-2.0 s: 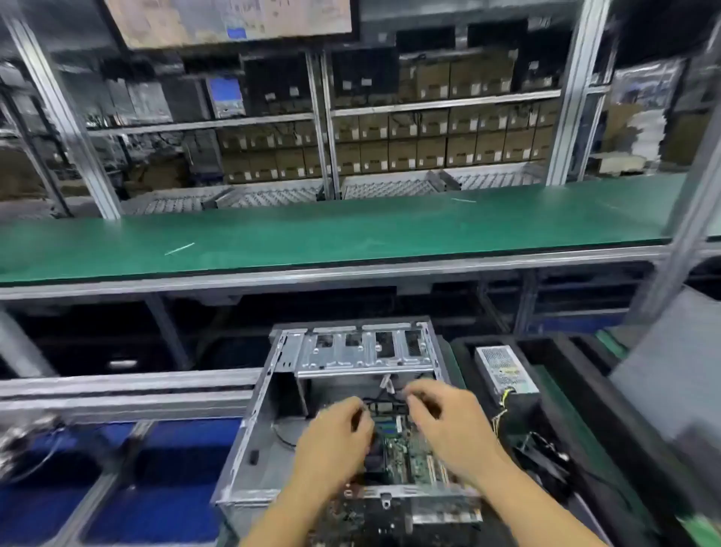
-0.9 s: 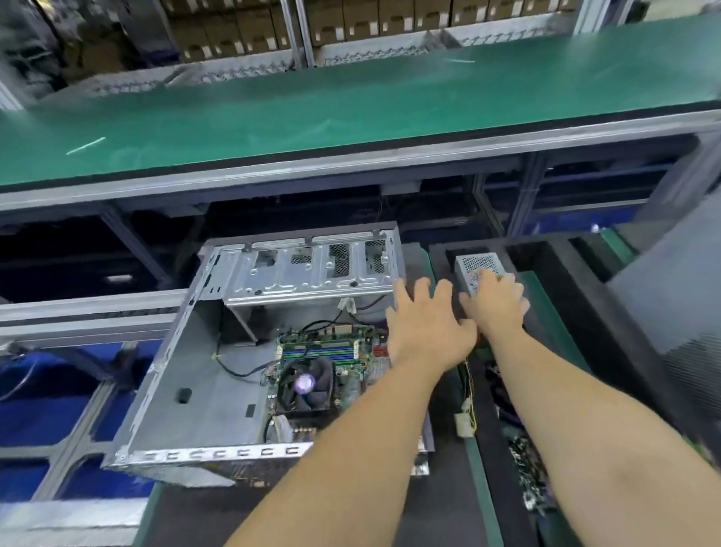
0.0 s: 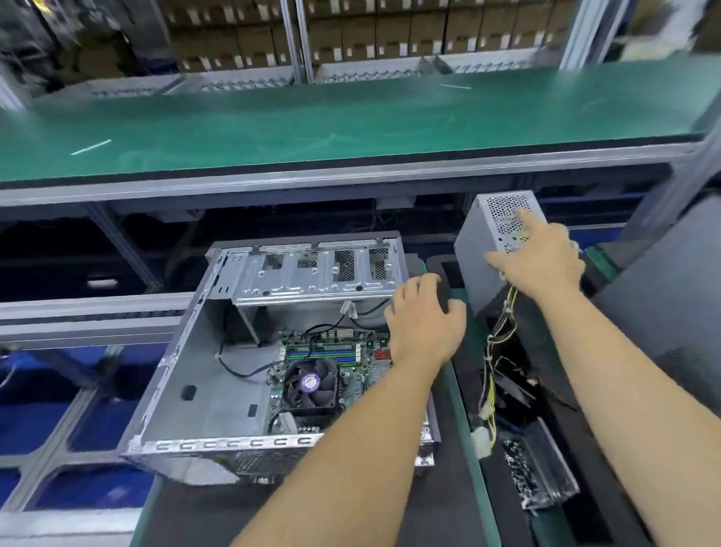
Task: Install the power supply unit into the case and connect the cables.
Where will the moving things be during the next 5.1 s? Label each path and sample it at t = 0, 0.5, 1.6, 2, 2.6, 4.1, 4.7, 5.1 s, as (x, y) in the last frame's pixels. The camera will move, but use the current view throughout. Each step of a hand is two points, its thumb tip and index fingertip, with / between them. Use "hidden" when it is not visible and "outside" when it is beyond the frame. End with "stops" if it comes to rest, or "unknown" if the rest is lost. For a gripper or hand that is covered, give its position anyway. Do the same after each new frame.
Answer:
grey metal power supply unit: (496, 248) (323, 257) (230, 316) (225, 353) (209, 392) (220, 381) (222, 383) (207, 387)
yellow and black power cable bundle: (492, 367) outside (231, 370) (245, 374) (270, 351) (324, 341) (323, 338) (289, 343)
left hand: (452, 302)/(441, 283) (231, 200)/(281, 215) (174, 271)/(200, 255) (210, 322)/(177, 323) (207, 319)/(197, 337) (216, 336)/(224, 326) (216, 340)/(225, 327) (211, 335)/(225, 320)
right hand: (484, 257)/(515, 212) (359, 291)/(375, 183) (254, 271)/(258, 288) (236, 305)/(263, 315) (220, 349)/(253, 354) (283, 369)/(276, 359) (278, 362)/(277, 360) (217, 334)/(233, 345)

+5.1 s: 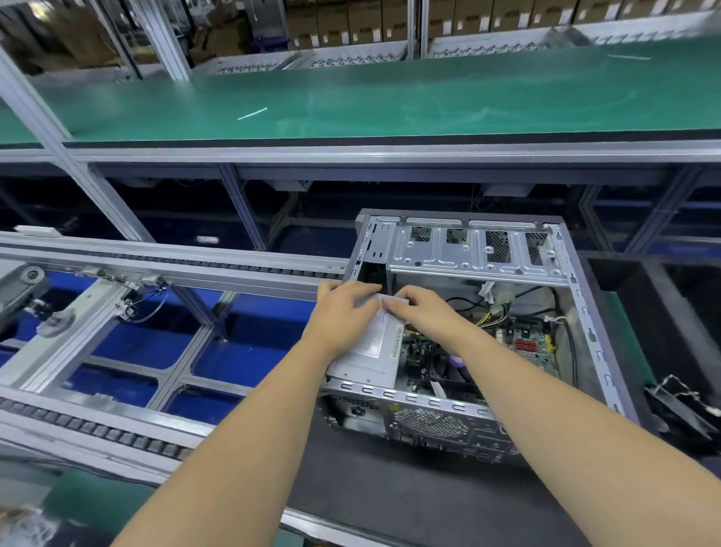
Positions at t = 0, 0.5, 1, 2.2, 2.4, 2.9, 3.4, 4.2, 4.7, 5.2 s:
left hand: (374, 297)/(380, 285) (370, 297)/(380, 285) (369, 303)/(380, 274) (385, 302)/(344, 250) (389, 303)/(342, 252) (387, 303)/(339, 259) (371, 288)/(340, 253) (371, 279)/(348, 262) (398, 292)/(374, 266) (385, 287)/(373, 323)
right hand: (380, 297)/(387, 310) (376, 285)/(376, 304) (380, 282)/(392, 304) (393, 283)/(398, 308) (390, 284)/(398, 291) (389, 289)/(407, 291) (381, 285)/(393, 290) (375, 298)/(368, 308) (404, 275)/(394, 297) (414, 327)/(411, 317)

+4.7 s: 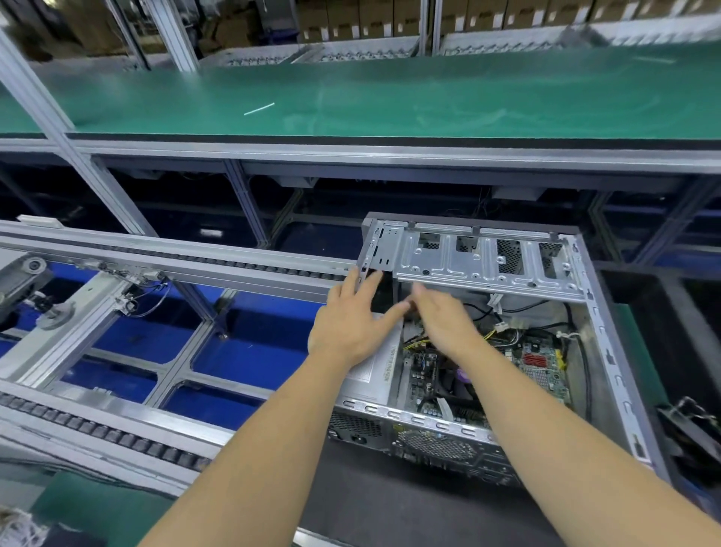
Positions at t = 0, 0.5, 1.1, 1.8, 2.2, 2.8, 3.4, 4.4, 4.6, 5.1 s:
grey metal power supply unit: (375, 361) (375, 362) (373, 361) (374, 364) (372, 366) (386, 389) (370, 355) stops
open metal computer case: (482, 347) (482, 347) (482, 347) (482, 347) (464, 356) (482, 374) stops
yellow and black power cable bundle: (496, 334) (487, 336) (480, 339) (453, 336) (458, 339) (478, 352) (490, 350) (491, 334) stops
left hand: (405, 302)/(381, 273) (392, 297)/(378, 333) (391, 295)/(382, 330) (391, 299)/(382, 327) (395, 307)/(381, 331) (415, 326)/(401, 341) (441, 324)/(442, 328) (451, 338)/(449, 333) (444, 331)/(444, 329) (446, 327)/(443, 324)
right hand: (412, 284)/(400, 305) (420, 336)/(417, 325) (423, 332)/(409, 328) (517, 336)/(498, 325) (533, 366)/(512, 327) (552, 363)/(552, 344) (518, 354)/(523, 327) (519, 338)/(511, 328) (519, 333)/(515, 341) (526, 339)/(521, 338)

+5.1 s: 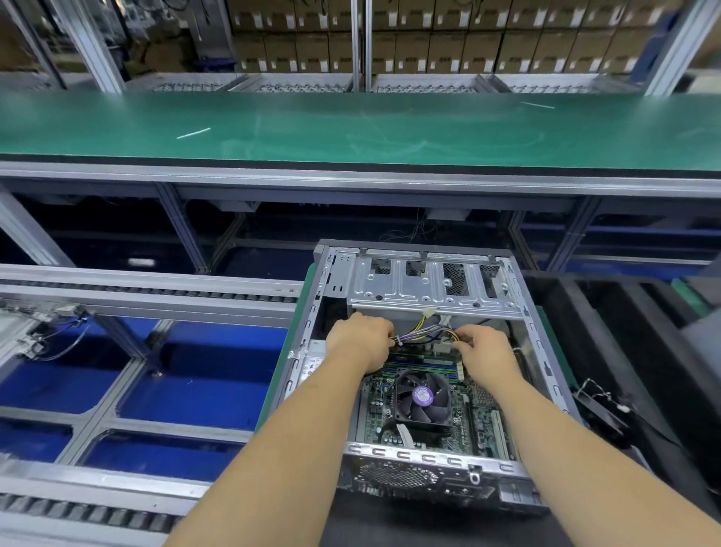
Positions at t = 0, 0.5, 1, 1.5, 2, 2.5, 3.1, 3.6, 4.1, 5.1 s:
yellow and black power cable bundle: (425, 333) (419, 333) (419, 334) (419, 333) (418, 335) (420, 336) (412, 342) (414, 337) (409, 339) (422, 335)
left hand: (387, 336)/(385, 334) (377, 343)/(384, 335) (378, 347)/(388, 342) (378, 348)/(388, 341) (382, 348)/(389, 343) (385, 350)/(388, 348) (379, 351)/(397, 352) (385, 359)/(390, 349) (386, 355)/(383, 345) (407, 344)/(399, 342)
right hand: (458, 342)/(454, 341) (460, 341)/(449, 331) (460, 345)/(450, 337) (451, 340)/(448, 334) (444, 340)/(449, 336) (451, 347)/(447, 348) (421, 336)/(433, 342) (432, 326)/(434, 335) (427, 328)/(431, 347) (417, 338)/(423, 336)

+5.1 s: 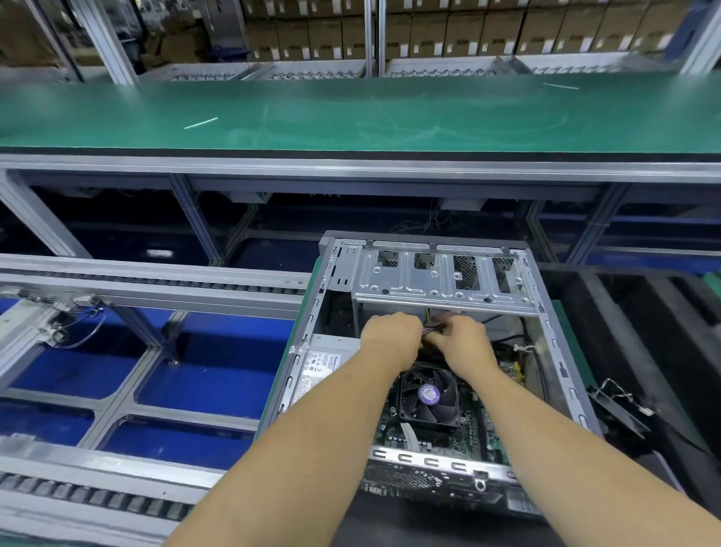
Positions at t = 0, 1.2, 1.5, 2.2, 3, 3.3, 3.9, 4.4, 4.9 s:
right hand: (425, 334)/(432, 331) (433, 344)/(429, 340) (456, 339)/(449, 349) (443, 344)/(442, 347) (455, 344)/(448, 346) (449, 341)/(448, 341) (448, 339)/(445, 342) (441, 345)/(437, 344) (435, 344)/(446, 353)

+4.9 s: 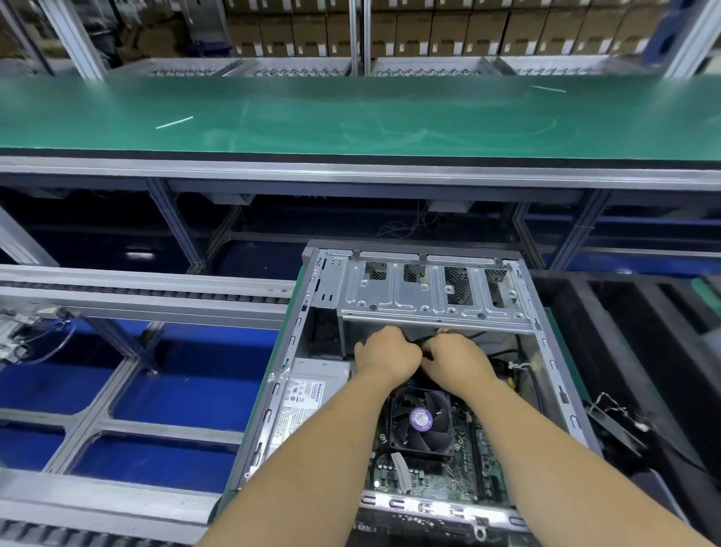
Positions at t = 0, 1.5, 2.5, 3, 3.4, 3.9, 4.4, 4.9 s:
left hand: (405, 353)/(405, 359) (390, 348)/(399, 347) (391, 354)/(396, 353) (396, 349)/(400, 354) stops
right hand: (425, 360)/(437, 371) (426, 353)/(420, 345) (422, 348)/(417, 342) (422, 355)/(427, 358) (428, 349)/(423, 342) stops

